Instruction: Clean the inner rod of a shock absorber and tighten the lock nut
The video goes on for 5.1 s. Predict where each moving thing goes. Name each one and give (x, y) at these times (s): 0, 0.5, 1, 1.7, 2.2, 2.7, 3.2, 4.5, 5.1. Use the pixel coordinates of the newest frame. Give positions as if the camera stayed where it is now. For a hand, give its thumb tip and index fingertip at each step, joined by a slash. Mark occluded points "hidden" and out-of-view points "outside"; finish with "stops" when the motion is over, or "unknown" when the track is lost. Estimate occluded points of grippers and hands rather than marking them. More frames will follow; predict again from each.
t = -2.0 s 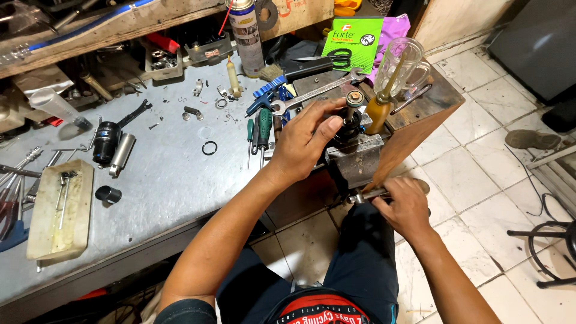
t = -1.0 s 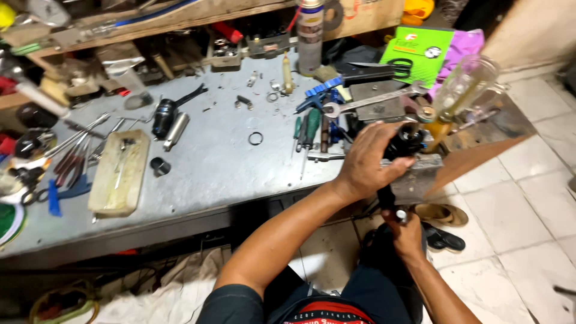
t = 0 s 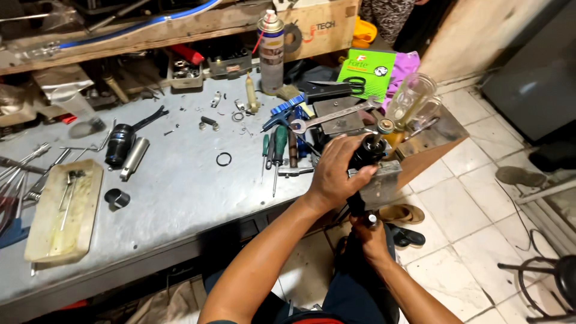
black shock absorber with inner rod: (372, 148) (373, 150) (374, 151) (375, 148) (377, 146) (377, 146) (379, 150) (379, 154) (376, 161)
left hand: (377, 171)/(366, 139) (379, 168)/(368, 138) (378, 167)/(371, 138) (384, 169)/(371, 137) (378, 166)/(368, 137) (363, 150)/(369, 128) (383, 141)/(383, 128) (358, 321)/(363, 312) (321, 290)/(328, 283)
right hand: (352, 220)/(353, 227) (408, 210)/(409, 194) (389, 125)/(388, 119) (391, 123)/(393, 115) (372, 159)/(384, 135) (373, 160)/(387, 133) (375, 168)/(402, 142) (381, 167)/(401, 148) (385, 173)/(396, 149)

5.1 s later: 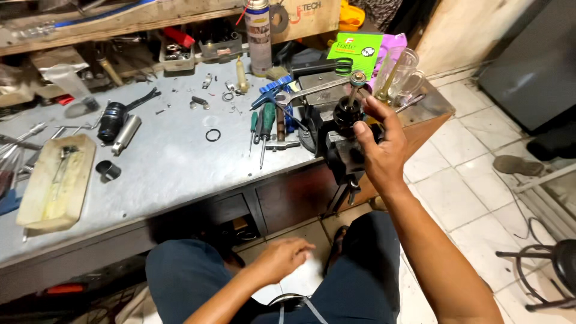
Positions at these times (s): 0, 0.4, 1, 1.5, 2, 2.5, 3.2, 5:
right hand: (358, 121)/(368, 98) (355, 91)/(361, 89) (361, 89)/(361, 85) (364, 93)/(366, 88) (368, 98)/(366, 93) (364, 98)/(364, 90) (357, 90)/(352, 81) (346, 93)/(338, 87)

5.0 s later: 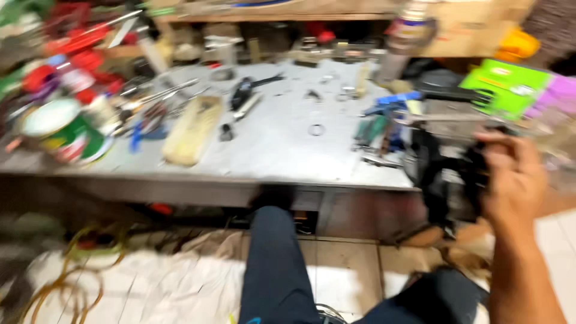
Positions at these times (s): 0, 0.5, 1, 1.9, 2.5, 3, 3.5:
black shock absorber with inner rod: (477, 162) (488, 160) (492, 162) (492, 160) (494, 162) (495, 163) (503, 157)
right hand: (492, 151)/(483, 140) (501, 154)/(489, 143) (506, 153)/(493, 143) (507, 149)/(510, 148) unknown

